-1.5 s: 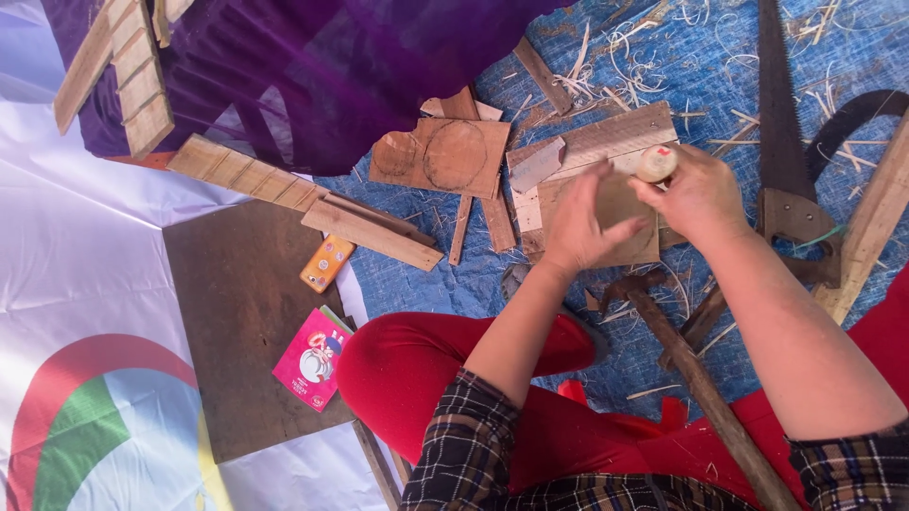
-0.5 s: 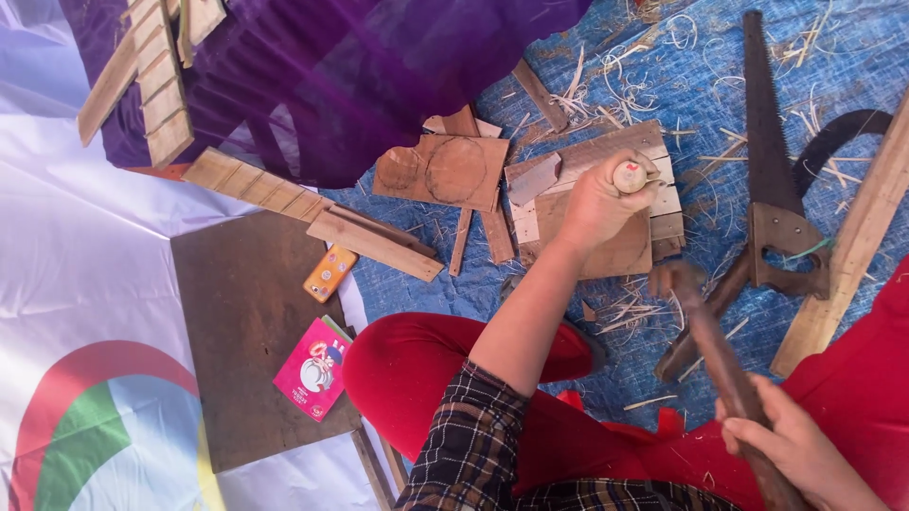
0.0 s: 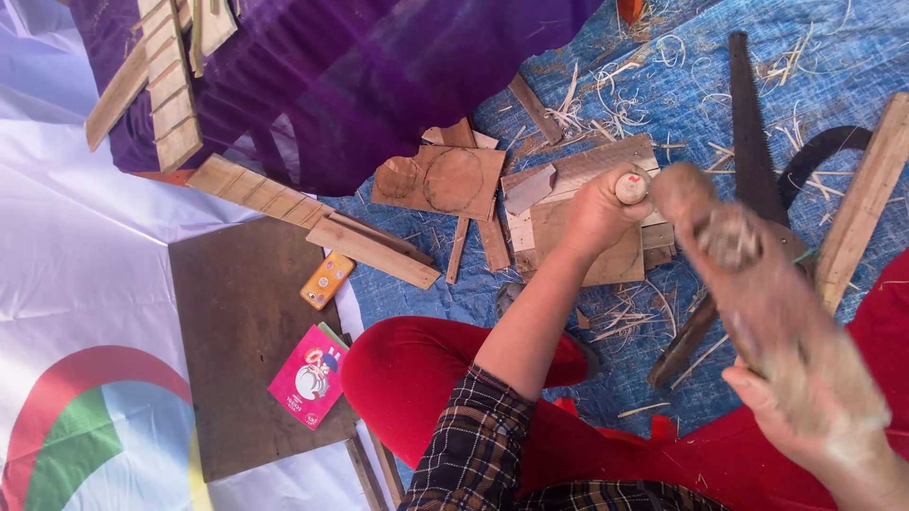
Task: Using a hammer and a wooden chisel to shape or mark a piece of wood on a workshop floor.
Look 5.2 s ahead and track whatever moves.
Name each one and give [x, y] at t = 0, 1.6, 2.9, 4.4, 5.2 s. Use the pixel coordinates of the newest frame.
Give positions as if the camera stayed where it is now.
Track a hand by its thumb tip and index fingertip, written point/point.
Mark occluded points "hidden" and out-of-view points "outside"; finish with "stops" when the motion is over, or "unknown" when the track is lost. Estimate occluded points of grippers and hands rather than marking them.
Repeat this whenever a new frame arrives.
wooden-handled chisel: [631, 187] hidden [661, 226] [724, 299] [697, 258]
claw hammer: [774, 319] [694, 259] [714, 399] [702, 385] [702, 385]
left hand: [652, 208]/[645, 191] [655, 200]/[650, 187] [694, 253]/[670, 244] [597, 266]/[607, 230] [599, 270]/[610, 230]
right hand: [729, 370]/[750, 320] [699, 321]/[739, 302] [662, 320]/[723, 259] [705, 323]/[739, 294] [687, 283]/[701, 254]

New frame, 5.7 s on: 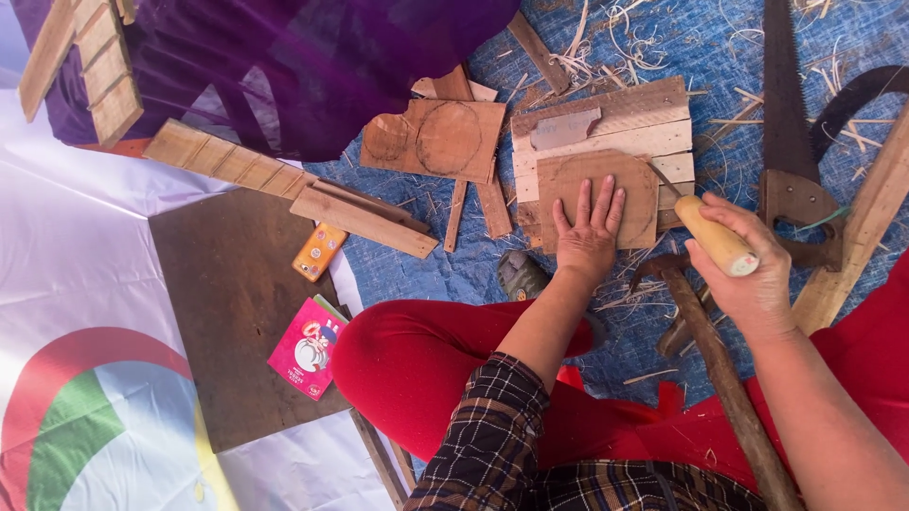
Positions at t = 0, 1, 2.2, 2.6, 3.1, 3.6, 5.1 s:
wooden-handled chisel: [702, 223] [711, 178] [685, 172] [690, 176] [692, 176] [691, 170] [661, 161]
claw hammer: [717, 365] [717, 365] [717, 365] [717, 365] [717, 365] [717, 365] [766, 353]
left hand: [610, 234]/[620, 191] [608, 232]/[619, 189] [612, 231]/[622, 190] [612, 230]/[622, 189] [612, 231]/[622, 189] [612, 231]/[622, 189] [656, 183]/[656, 147]
right hand: [690, 252]/[706, 215] [703, 203]/[714, 167] [681, 195]/[684, 157] [684, 197]/[690, 162] [687, 195]/[693, 161] [681, 191]/[690, 156] [745, 346]/[738, 333]

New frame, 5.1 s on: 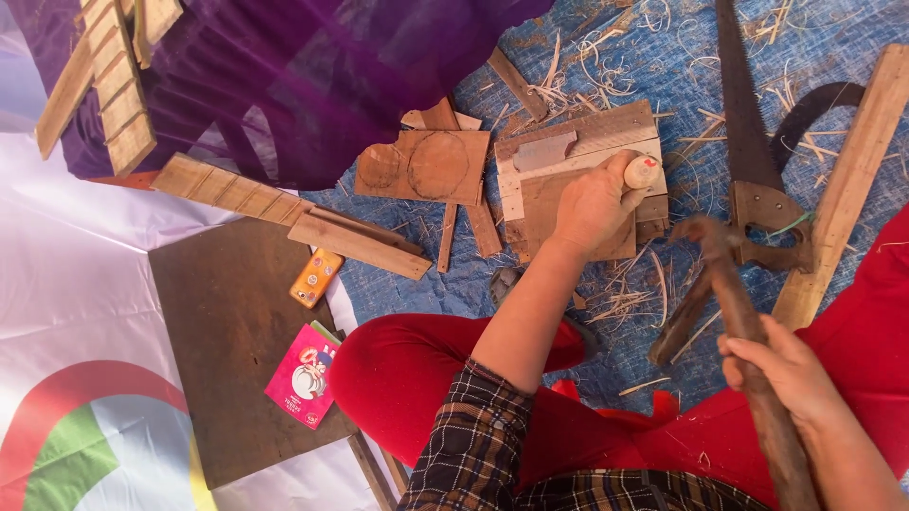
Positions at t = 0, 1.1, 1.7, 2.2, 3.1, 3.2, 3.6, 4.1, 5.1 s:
wooden-handled chisel: [639, 173] [646, 170] [638, 157] [640, 158] [614, 154] [610, 151] [600, 151] [613, 152] [610, 165]
claw hammer: [750, 348] [786, 331] [736, 317] [775, 291] [779, 289] [784, 283] [695, 297] [711, 280] [739, 302]
left hand: [636, 194]/[633, 161] [639, 192]/[634, 161] [634, 188]/[631, 148] [634, 185]/[630, 150] [618, 182]/[612, 155] [616, 182]/[611, 157] [614, 183]/[610, 162] [620, 184]/[615, 159] [618, 195]/[613, 171]
right hand: [733, 346]/[726, 334] [754, 366]/[729, 337] [724, 320]/[705, 305] [763, 340]/[736, 310] [757, 350]/[743, 311] [759, 354]/[748, 302] [676, 270]/[660, 272] [698, 258]/[682, 263] [718, 320]/[715, 312]

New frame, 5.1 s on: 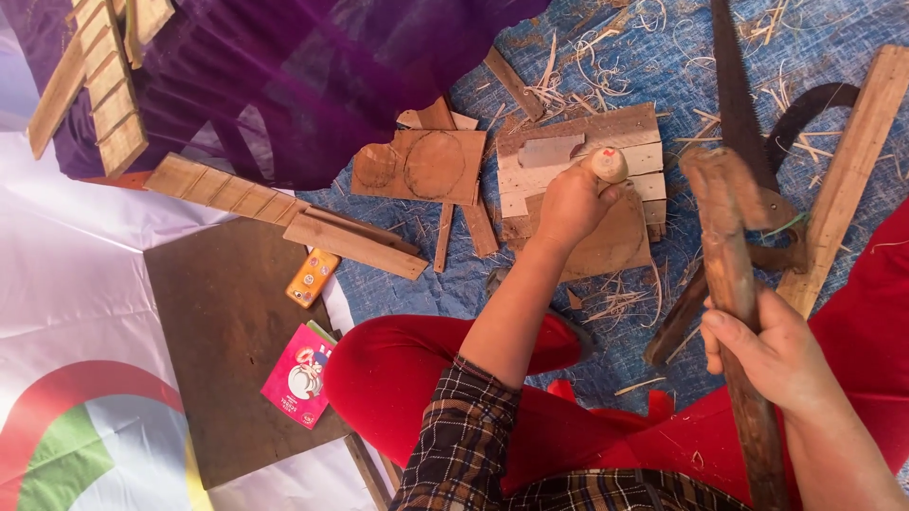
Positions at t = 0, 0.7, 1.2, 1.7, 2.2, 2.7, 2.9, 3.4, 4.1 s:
wooden-handled chisel: [606, 165] [603, 168] [610, 174] [635, 182] [634, 174] [638, 185] [638, 173] [642, 184] [575, 137]
claw hammer: [734, 298] [703, 333] [702, 333] [701, 334] [745, 312] [728, 303] [808, 311] [790, 362] [773, 341]
left hand: [615, 194]/[610, 171] [614, 195]/[606, 180] [623, 197]/[608, 165] [632, 203]/[625, 172] [636, 198]/[627, 167] [635, 200]/[629, 170] [634, 199]/[628, 165] [637, 200]/[626, 169] [592, 166]/[578, 144]
right hand: [713, 318]/[710, 310] [691, 299]/[674, 314] [690, 295]/[670, 311] [690, 294]/[670, 311] [733, 300]/[712, 299] [721, 317]/[700, 307] [786, 380]/[754, 328] [749, 394]/[721, 236] [747, 341]/[774, 347]

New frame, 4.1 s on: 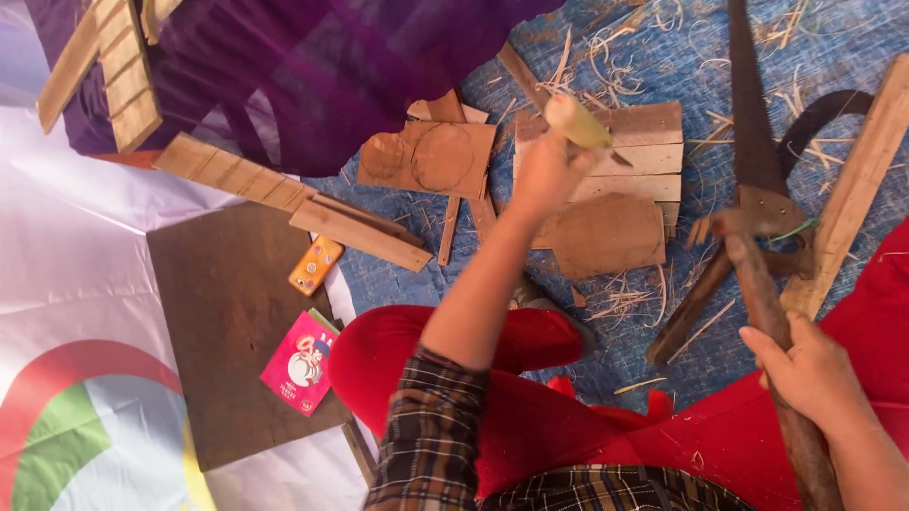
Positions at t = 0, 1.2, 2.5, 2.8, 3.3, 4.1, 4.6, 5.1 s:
wooden-handled chisel: [585, 131] [526, 316] [496, 283] [550, 264] [427, 180] [533, 196] [596, 189] [604, 187]
claw hammer: [774, 338] hidden [730, 355] [730, 355] [730, 355] [728, 358] [722, 364] [728, 357]
small plywood piece marked with one circle: [606, 236] [560, 300] [556, 245] [582, 272] [621, 230] [603, 229] stops
left hand: [602, 159]/[588, 138] [528, 303]/[540, 252] [494, 289]/[492, 267] [537, 281]/[534, 257] [475, 185]/[470, 168] [563, 207]/[547, 187] [616, 204]/[605, 185] [619, 202]/[608, 183]
right hand: [748, 337]/[774, 344] [589, 310]/[587, 297] [588, 194]/[583, 187] [621, 296]/[614, 251] [653, 261]/[656, 260] [681, 332]/[697, 295] [680, 333]/[708, 308] [676, 330]/[703, 309]

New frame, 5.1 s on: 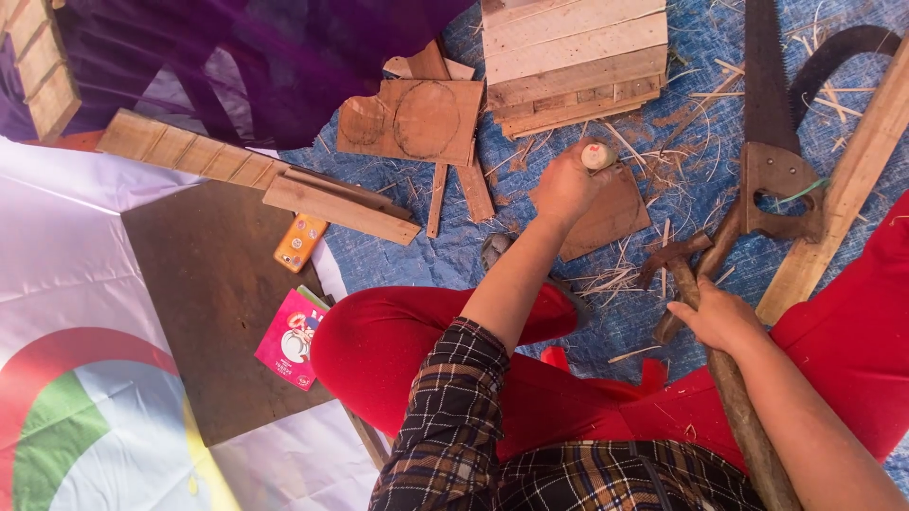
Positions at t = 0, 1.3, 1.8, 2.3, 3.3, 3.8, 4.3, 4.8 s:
wooden-handled chisel: [598, 158] [618, 152] [615, 150] [614, 149] [606, 190] [602, 209] [599, 208] [604, 202]
claw hammer: [720, 355] [730, 237] [718, 230] [724, 253] [697, 257] [725, 324] [663, 308] [674, 295]
left hand: [614, 173]/[602, 152] [622, 168]/[612, 148] [620, 170]/[612, 150] [620, 175]/[614, 146] [606, 178]/[607, 154] [596, 206]/[596, 188] [593, 203]/[600, 189] [610, 205]/[603, 182]
right hand: [675, 306]/[704, 282] [666, 216]/[697, 204] [655, 217]/[687, 211] [655, 221]/[689, 213] [644, 247]/[671, 238] [693, 293]/[706, 290] [625, 306]/[651, 283] [623, 298]/[650, 283]

